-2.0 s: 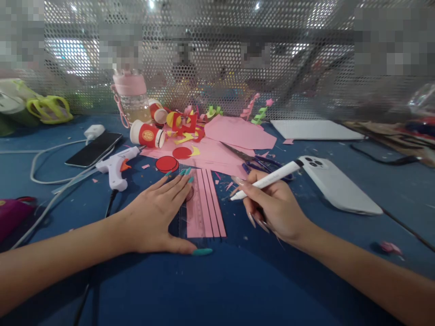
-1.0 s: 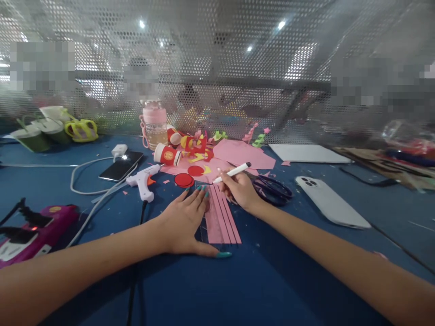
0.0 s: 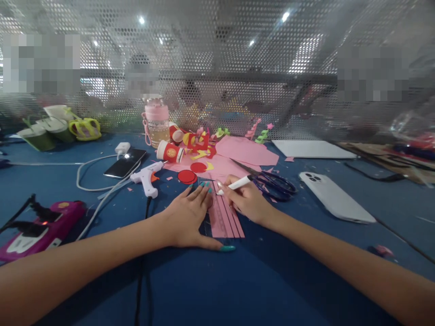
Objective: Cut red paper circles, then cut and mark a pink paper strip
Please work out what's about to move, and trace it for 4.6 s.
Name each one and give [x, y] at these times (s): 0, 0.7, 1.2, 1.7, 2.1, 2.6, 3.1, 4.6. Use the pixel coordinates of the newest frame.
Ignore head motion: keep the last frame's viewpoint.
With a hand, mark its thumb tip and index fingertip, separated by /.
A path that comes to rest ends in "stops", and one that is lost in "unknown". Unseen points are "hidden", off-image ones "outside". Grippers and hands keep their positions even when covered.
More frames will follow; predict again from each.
white marker pen: [236, 185] [263, 231] [271, 237] [274, 213] [264, 210] stops
right hand: [216, 186]/[229, 195] [233, 227]/[253, 247] [238, 231]/[253, 252] [250, 200]/[241, 203] [244, 200]/[237, 206] stops

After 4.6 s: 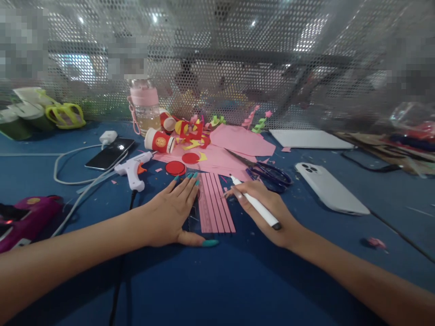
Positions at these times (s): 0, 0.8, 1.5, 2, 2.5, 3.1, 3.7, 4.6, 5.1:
white marker pen: [256, 204] [229, 155] [230, 154] [234, 154] [234, 154] [226, 154] [220, 156] [224, 178] [242, 220]
right hand: [237, 193]/[228, 197] [220, 149]/[218, 157] [223, 150]/[220, 156] [227, 148]/[219, 154] [228, 148]/[217, 154] [212, 147]/[215, 163] [204, 150]/[210, 167] [207, 176]/[218, 192] [214, 216]/[238, 235]

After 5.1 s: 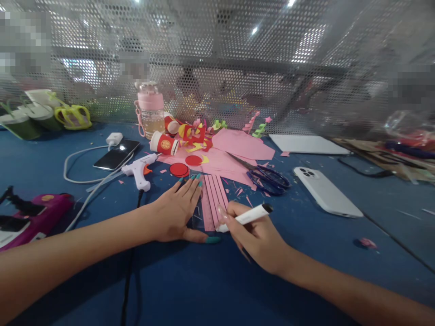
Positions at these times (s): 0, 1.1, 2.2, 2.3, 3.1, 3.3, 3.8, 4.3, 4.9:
white marker pen: [245, 218] [250, 192] [252, 192] [253, 190] [267, 187] [264, 187] [263, 190] [248, 191] [251, 189]
clear plastic ruler: [203, 206] [200, 203] [199, 202] [198, 201] [195, 200] [196, 201] [192, 198] stops
left hand: [212, 242]/[203, 189] [211, 243]/[199, 190] [208, 242]/[199, 190] [208, 240]/[197, 189] [180, 184]/[181, 180] [187, 184]/[185, 177] [184, 179]/[189, 171] [190, 183]/[183, 163] [197, 178]/[199, 178]
right hand: [218, 214]/[241, 232] [233, 185]/[223, 185] [235, 185]/[226, 187] [236, 184]/[227, 185] [256, 176]/[233, 180] [254, 175]/[233, 176] [249, 182]/[239, 190] [262, 174]/[237, 191] [251, 178]/[237, 184]

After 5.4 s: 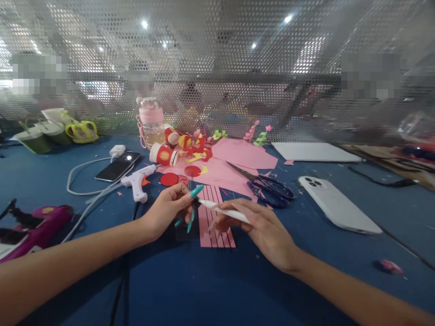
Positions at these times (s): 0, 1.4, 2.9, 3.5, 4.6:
white marker pen: [226, 212] [220, 216] [233, 183] stops
black marker cap: [194, 199] [198, 210] [216, 180] stops
left hand: [198, 192]/[189, 199] [200, 205]/[192, 218] [207, 213]/[201, 206] [203, 218]/[199, 216] [196, 216]/[202, 213]
right hand: [243, 205]/[221, 210] [234, 205]/[252, 244] [231, 181]/[234, 176] [206, 163]/[207, 161] [205, 166]/[200, 163]

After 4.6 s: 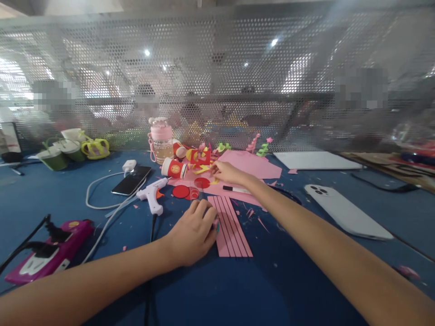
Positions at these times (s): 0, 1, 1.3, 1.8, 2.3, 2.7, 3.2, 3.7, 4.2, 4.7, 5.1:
clear plastic ruler: [200, 220] [200, 217] [202, 218] [210, 216] [218, 224] [223, 228] [221, 232] [223, 234] [226, 233] stops
lined pink paper strip: [230, 226] [230, 226] [230, 226] [229, 226] [222, 232] [225, 233] [222, 234] [224, 235] stops
left hand: [214, 225]/[218, 222] [214, 256]/[213, 220] [219, 222]/[209, 208] [212, 221]/[214, 205] [215, 217]/[222, 212] [233, 247]/[241, 240] [234, 279]/[233, 219] [230, 274]/[228, 215] [237, 280]/[231, 214] [238, 287]/[228, 213] [239, 287]/[228, 213]
right hand: [215, 177]/[210, 175] [246, 120]/[238, 117] [241, 103]/[231, 114] [237, 245]/[222, 195] [243, 269]/[223, 192] [251, 213]/[242, 187] [259, 192]/[256, 197] [254, 196]/[262, 207] [260, 206]/[272, 215] stops

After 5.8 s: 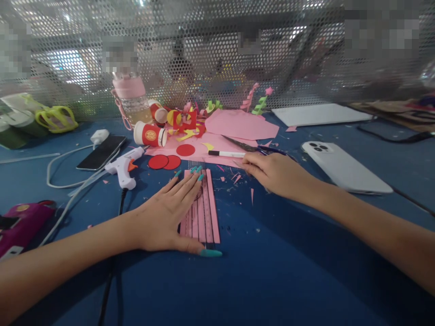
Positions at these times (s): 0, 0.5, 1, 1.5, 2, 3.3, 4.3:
right hand: [241, 163]/[241, 169] [231, 177]/[242, 192] [224, 192]/[240, 203] [216, 195]/[242, 203] [212, 195]/[237, 201] [213, 172]/[227, 178] [215, 151]/[214, 158]

